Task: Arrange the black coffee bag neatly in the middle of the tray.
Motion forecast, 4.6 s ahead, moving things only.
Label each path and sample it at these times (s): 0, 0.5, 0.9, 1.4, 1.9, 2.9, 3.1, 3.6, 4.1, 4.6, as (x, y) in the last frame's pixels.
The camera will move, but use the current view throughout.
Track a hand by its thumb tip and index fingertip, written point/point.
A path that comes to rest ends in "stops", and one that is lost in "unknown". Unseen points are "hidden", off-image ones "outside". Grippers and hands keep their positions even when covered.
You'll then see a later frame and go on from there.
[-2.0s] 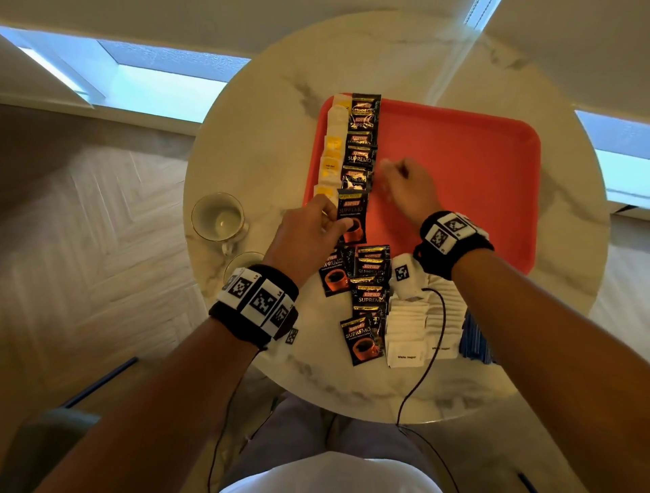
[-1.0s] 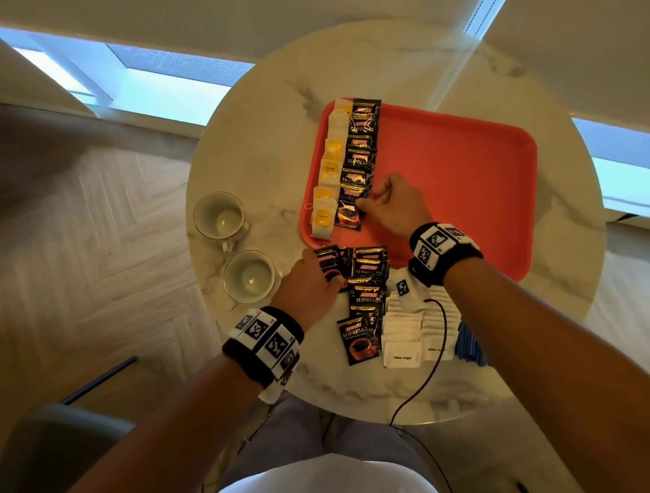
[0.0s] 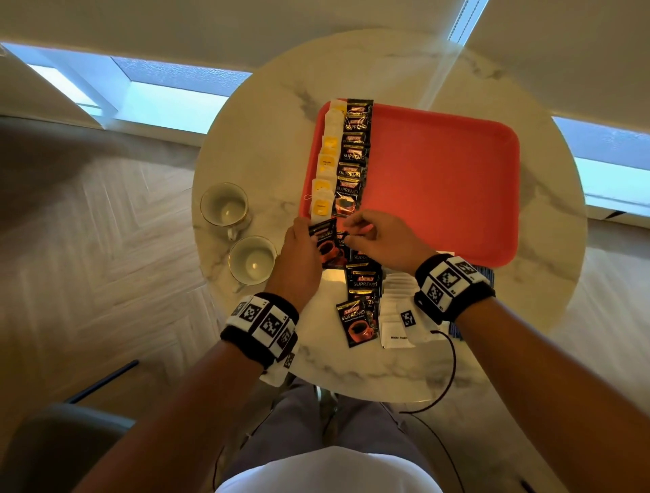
black coffee sachet: (326, 242) (363, 209) (352, 204) (345, 200) (346, 190) (346, 190) (346, 190) (346, 190) (346, 190) hidden
black coffee sachet: (337, 246) (334, 249) (338, 243) (338, 229) (350, 205) (345, 217) stops
black coffee sachet: (356, 322) (356, 322) (356, 322) (356, 322) (356, 322) (356, 322) (356, 324) (368, 287) (382, 273) (399, 175)
black coffee sachet: hidden hidden hidden hidden hidden hidden hidden (363, 320) (353, 306) (361, 209)
left hand: (317, 239)/(314, 226) (334, 243)/(327, 227) (329, 236)/(328, 228) (326, 219)/(328, 209) (340, 179)/(337, 161) (347, 307)/(340, 301) (345, 306)/(342, 300) (353, 285)/(350, 273) (350, 288)/(341, 282) (359, 196)/(351, 193)
right hand: (346, 236)/(346, 226) (369, 211)/(368, 206) (360, 206)/(364, 200) (356, 195)/(367, 191) (362, 200)/(368, 196) (382, 259)/(386, 259) (382, 287)/(385, 286) (378, 290)/(378, 290) (389, 275)/(388, 268) (408, 175)/(416, 174)

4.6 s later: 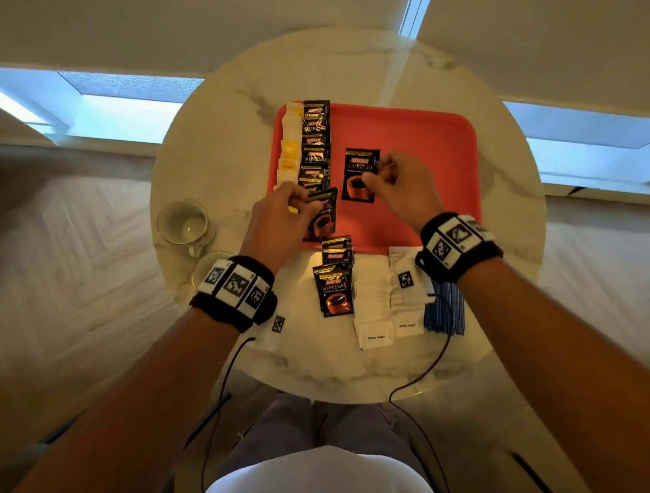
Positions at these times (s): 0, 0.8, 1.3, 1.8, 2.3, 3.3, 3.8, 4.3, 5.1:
black coffee sachet: (360, 175) (341, 120) (340, 107) stops
black coffee sachet: (321, 215) (335, 155) (344, 119) (341, 133) stops
black coffee sachet: (335, 293) (335, 293) (335, 293) (335, 293) (335, 293) (334, 268) (352, 239) (356, 158) (340, 141)
black coffee sachet: hidden hidden hidden hidden hidden (325, 296) (319, 281) (331, 206) (343, 165)
left hand: (319, 201)/(311, 198) (327, 146)/(323, 137) (328, 108)/(322, 93) (319, 138)/(313, 126) (323, 241)/(317, 244) (313, 274)/(312, 265) (312, 267)/(307, 264) (326, 192)/(317, 182) (338, 146)/(328, 138)
right hand: (367, 174)/(375, 172) (348, 114)/(359, 109) (348, 126)/(360, 115) (344, 131)/(358, 121) (356, 187)/(361, 189) (342, 266)/(341, 261) (358, 241)/(361, 241) (361, 154)/(368, 158) (358, 129)/(356, 146)

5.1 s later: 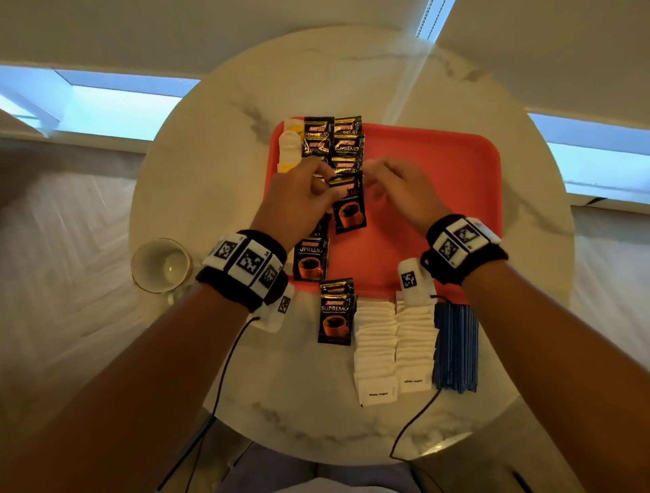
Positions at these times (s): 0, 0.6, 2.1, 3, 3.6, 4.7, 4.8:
black coffee sachet: (335, 319) (335, 319) (337, 299) (361, 236) (344, 223) (343, 212) (343, 212)
black coffee sachet: hidden hidden (336, 344) (317, 322) (329, 293) (343, 265) (341, 267)
left hand: (344, 185)/(332, 174) (329, 218)/(323, 211) (317, 317)/(314, 315) (312, 301)/(297, 299) (327, 276)/(312, 273) (321, 307)/(309, 315) (325, 305)/(312, 314)
right hand: (367, 162)/(364, 178) (353, 208)/(365, 198) (343, 309)/(340, 295) (368, 242)/(377, 237) (349, 223)/(365, 217) (351, 246)/(365, 241) (356, 239)/(369, 242)

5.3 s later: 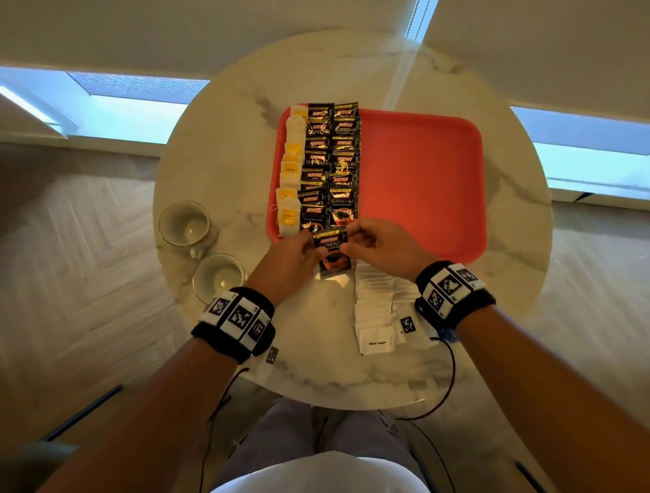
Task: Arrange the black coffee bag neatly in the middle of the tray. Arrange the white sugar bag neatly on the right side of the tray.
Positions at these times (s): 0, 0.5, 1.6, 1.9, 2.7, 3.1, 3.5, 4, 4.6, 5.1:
black coffee sachet: (331, 251) (345, 220) (343, 228) stops
white sugar packet: (376, 340) (376, 340) (376, 340) (374, 339) (376, 323) (394, 311) (390, 307) (377, 278) (395, 155) (375, 117)
white sugar packet: hidden hidden hidden hidden (376, 338) (376, 338) (376, 334) (352, 294) (371, 208) (378, 157)
left hand: (325, 247)/(323, 243) (317, 244)/(312, 241) (376, 359)/(375, 329) (371, 354)/(361, 330) (366, 336)/(361, 320) (368, 342)/(357, 325) (365, 337)/(359, 327) (346, 301)/(342, 290) (355, 209)/(361, 197) (365, 158)/(365, 144)
right hand: (344, 246)/(344, 240) (351, 220)/(360, 220) (406, 306)/(412, 313) (403, 330)/(408, 337) (389, 319)/(388, 320) (403, 306)/(402, 307) (400, 304)/(399, 305) (391, 284)/(389, 278) (409, 156)/(412, 151) (385, 116)/(389, 110)

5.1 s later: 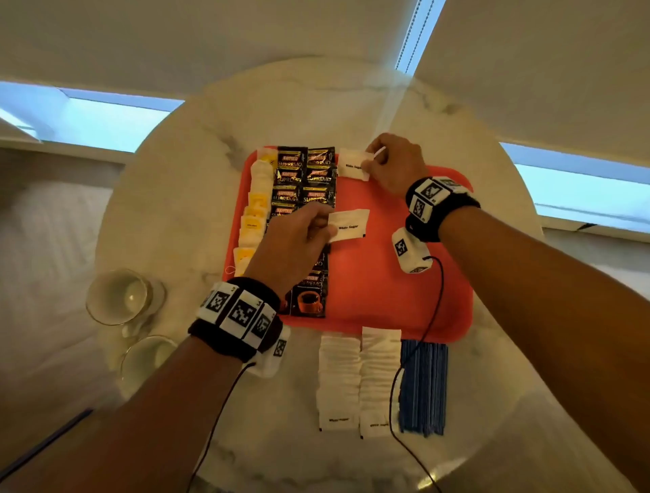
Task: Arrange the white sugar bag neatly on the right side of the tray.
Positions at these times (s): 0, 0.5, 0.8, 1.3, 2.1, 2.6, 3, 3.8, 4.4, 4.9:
white sugar packet: (348, 225) (352, 201) (359, 176) (352, 181) (352, 175) stops
white sugar packet: (338, 417) (338, 417) (338, 417) (338, 417) (338, 417) (338, 420) (336, 422) (368, 394) (366, 348) (364, 218)
white sugar packet: hidden hidden hidden hidden hidden hidden hidden (340, 411) (337, 398) (340, 278)
left hand: (333, 227)/(334, 208) (338, 202)/(339, 185) (336, 183)/(335, 169) (318, 244)/(317, 234) (340, 427)/(339, 396) (339, 429)/(322, 404) (333, 422)/(304, 430) (335, 424)/(325, 398) (329, 404)/(319, 397) (328, 273)/(336, 266)
right hand: (365, 164)/(371, 157) (365, 158)/(362, 158) (370, 175)/(373, 166) (358, 179)/(370, 169) (384, 338)/(387, 347) (374, 403)/(378, 413) (364, 404)/(367, 412) (367, 393)/(378, 405) (379, 352)/(375, 342) (374, 219)/(379, 212)

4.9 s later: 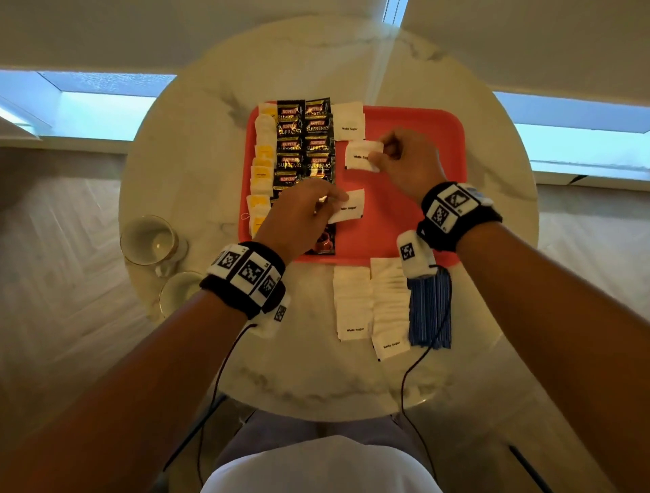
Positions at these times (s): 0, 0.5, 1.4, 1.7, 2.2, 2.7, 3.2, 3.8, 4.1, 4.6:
white sugar packet: (364, 156) (350, 142) (350, 134) stops
white sugar packet: (347, 205) (342, 170) (351, 152) stops
white sugar packet: (354, 327) (354, 327) (354, 327) (354, 327) (354, 327) (350, 329) (371, 311) (372, 282) (376, 215) (355, 161)
white sugar packet: hidden hidden hidden hidden hidden hidden (353, 326) (349, 317) (340, 260) (348, 198)
left hand: (336, 202)/(343, 195) (331, 163)/(338, 156) (324, 181)/(329, 170) (326, 223)/(333, 214) (354, 346)/(351, 323) (346, 340)/(336, 325) (351, 335)/(344, 306) (343, 320)/(337, 317) (333, 265)/(331, 251) (341, 202)/(336, 191)
right hand: (373, 155)/(378, 148) (356, 140)/(367, 130) (358, 147)/(366, 136) (368, 140)/(373, 139) (378, 267)/(378, 268) (382, 322)/(375, 314) (375, 310)/(372, 308) (385, 287)/(383, 278) (390, 219)/(392, 210) (366, 163)/(372, 157)

